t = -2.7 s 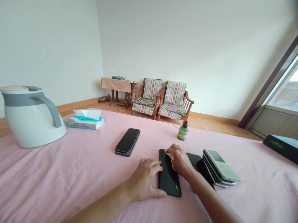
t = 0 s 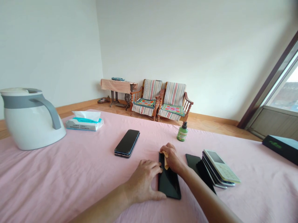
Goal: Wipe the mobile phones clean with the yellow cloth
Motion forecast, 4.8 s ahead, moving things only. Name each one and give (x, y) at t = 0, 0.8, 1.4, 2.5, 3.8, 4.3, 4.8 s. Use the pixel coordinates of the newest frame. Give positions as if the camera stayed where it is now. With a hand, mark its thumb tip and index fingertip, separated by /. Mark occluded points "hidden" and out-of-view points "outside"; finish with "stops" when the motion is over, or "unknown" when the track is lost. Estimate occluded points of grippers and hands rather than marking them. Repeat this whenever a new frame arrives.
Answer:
yellow cloth: (166, 160) (168, 171) (170, 197) (181, 190) (170, 168) (174, 164) (169, 170)
dark teal smartphone: (169, 178) (168, 178) (168, 167) (167, 172) (162, 166) stops
left hand: (168, 200)/(164, 175) (165, 203)/(164, 173) (166, 200)/(166, 166) (168, 195)/(167, 182) (157, 178)/(159, 184) (158, 178)/(159, 185) (157, 176)/(156, 183)
right hand: (166, 153)/(160, 153) (168, 162)/(162, 164) (167, 192)/(160, 195) (173, 174)/(172, 172) (170, 169)/(163, 160) (174, 165)/(167, 156) (171, 171)/(162, 160)

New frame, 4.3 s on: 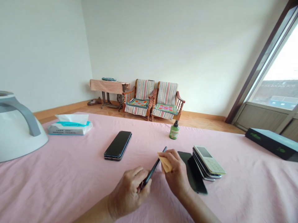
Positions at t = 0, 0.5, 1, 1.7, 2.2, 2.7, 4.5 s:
yellow cloth: (165, 164) (160, 170) (161, 169) (153, 182) (171, 169) (155, 181) (186, 217)
dark teal smartphone: (155, 167) (153, 166) (153, 166) (155, 163) (151, 167) (155, 167) (195, 173)
left hand: (149, 180)/(150, 186) (148, 177)/(147, 185) (149, 177)/(148, 184) (147, 177)/(144, 184) (145, 164)/(141, 173) (149, 169)/(144, 176) (192, 179)/(190, 175)
right hand: (165, 164)/(158, 156) (162, 171)/(153, 161) (163, 170)/(155, 161) (156, 182)/(144, 173) (170, 161)/(166, 158) (154, 180)/(148, 180) (182, 215)/(174, 212)

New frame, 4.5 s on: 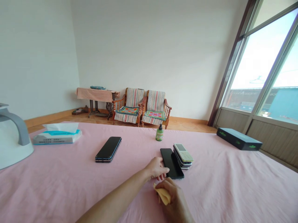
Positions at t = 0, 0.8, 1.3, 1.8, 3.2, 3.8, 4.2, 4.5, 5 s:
yellow cloth: (163, 195) (163, 197) (163, 197) (162, 198) (167, 183) (149, 156) (149, 158) (151, 162) (149, 159)
black smartphone: (109, 148) (114, 145) (112, 146) (116, 143) (142, 175) (145, 174) stops
left hand: (171, 170)/(170, 168) (117, 150)/(107, 141) (112, 152)/(105, 140) (118, 151)/(109, 137) (138, 199)/(143, 165) (143, 198)/(143, 166) (145, 198)/(144, 167) stops

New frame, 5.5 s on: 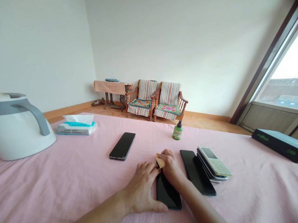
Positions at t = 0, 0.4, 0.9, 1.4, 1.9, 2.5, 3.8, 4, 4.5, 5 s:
yellow cloth: (160, 162) (161, 163) (160, 162) (160, 164) (159, 169) (171, 161) (166, 160) (161, 162) (178, 163) (171, 154)
black smartphone: (168, 187) (168, 187) (168, 187) (168, 188) (168, 189) (168, 182) (168, 182) (168, 186) (170, 184) (167, 181)
right hand: (164, 161)/(158, 164) (162, 162)/(156, 164) (162, 160)/(156, 162) (162, 163)/(156, 165) (159, 167)/(153, 171) (178, 164)/(168, 158) (172, 162)/(163, 161) (166, 163)/(158, 164) (174, 151)/(169, 149) (172, 155)/(168, 151)

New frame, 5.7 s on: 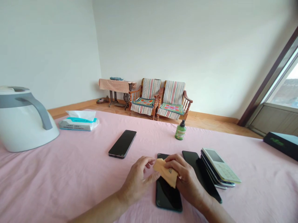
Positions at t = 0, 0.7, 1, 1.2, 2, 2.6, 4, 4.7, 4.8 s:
yellow cloth: (166, 172) (170, 175) (168, 174) (166, 169) (164, 177) (164, 173) (172, 162) stops
black smartphone: (168, 188) (168, 188) (168, 188) (168, 188) (168, 188) (168, 188) (168, 180) stops
left hand: (161, 172)/(157, 163) (163, 172)/(158, 177) (158, 169)/(162, 170) (157, 169)/(162, 159) (159, 170)/(157, 176) (162, 171)/(157, 170) (165, 213)/(167, 191) (169, 212)/(168, 190) (170, 214)/(168, 190)
right hand: (173, 171)/(164, 170) (164, 172)/(165, 166) (165, 171)/(163, 169) (160, 171)/(159, 173) (163, 169)/(166, 148) (163, 171)/(159, 171) (178, 167)/(173, 169) (179, 164)/(174, 167) (179, 162)/(174, 166)

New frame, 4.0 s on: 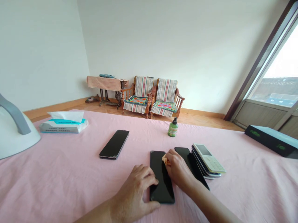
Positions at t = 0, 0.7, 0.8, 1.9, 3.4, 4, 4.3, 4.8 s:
yellow cloth: (165, 159) (167, 159) (167, 159) (155, 154) (153, 155) (154, 161) (160, 188) (166, 178)
black smartphone: (161, 177) (161, 176) (161, 176) (159, 179) (160, 182) (159, 179) (158, 169) (159, 173)
left hand: (158, 210)/(160, 188) (162, 209)/(161, 187) (163, 210)/(161, 187) (162, 210)/(160, 189) (160, 212)/(160, 188) (154, 201)/(151, 170) (157, 204)/(156, 166) (158, 204)/(155, 167)
right hand: (171, 163)/(166, 166) (172, 161)/(167, 164) (171, 159)/(167, 163) (162, 153)/(157, 158) (157, 157)/(152, 162) (158, 164)/(153, 168) (166, 193)/(157, 196) (171, 178)/(163, 180)

